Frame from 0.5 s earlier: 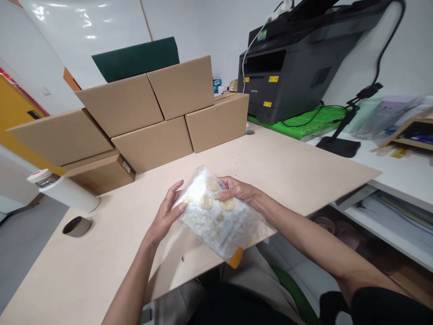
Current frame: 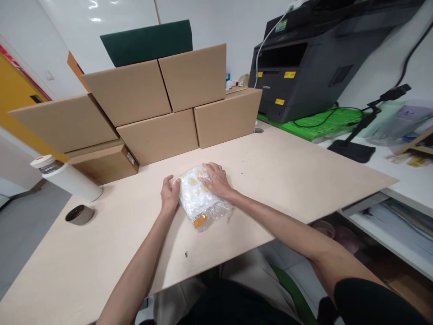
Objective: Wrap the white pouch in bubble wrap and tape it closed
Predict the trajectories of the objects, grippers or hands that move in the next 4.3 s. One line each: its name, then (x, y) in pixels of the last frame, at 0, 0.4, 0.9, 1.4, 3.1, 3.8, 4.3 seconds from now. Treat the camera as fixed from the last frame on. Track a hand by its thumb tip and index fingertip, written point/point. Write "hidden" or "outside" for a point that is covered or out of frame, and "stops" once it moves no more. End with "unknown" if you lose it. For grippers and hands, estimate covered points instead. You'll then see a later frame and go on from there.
white pouch: (198, 192) (197, 193) (195, 192) (196, 193) (182, 193) (191, 208) (191, 208)
left hand: (180, 179)/(174, 176) (204, 200)/(190, 180) (202, 203)/(191, 181) (199, 203)/(190, 178) (173, 215)/(143, 205) (149, 237)/(147, 230) (166, 228)/(164, 233)
right hand: (200, 179)/(201, 168) (195, 189)/(193, 175) (194, 190)/(193, 177) (192, 194)/(189, 180) (221, 166)/(214, 148) (227, 158)/(225, 158) (232, 158)/(229, 157)

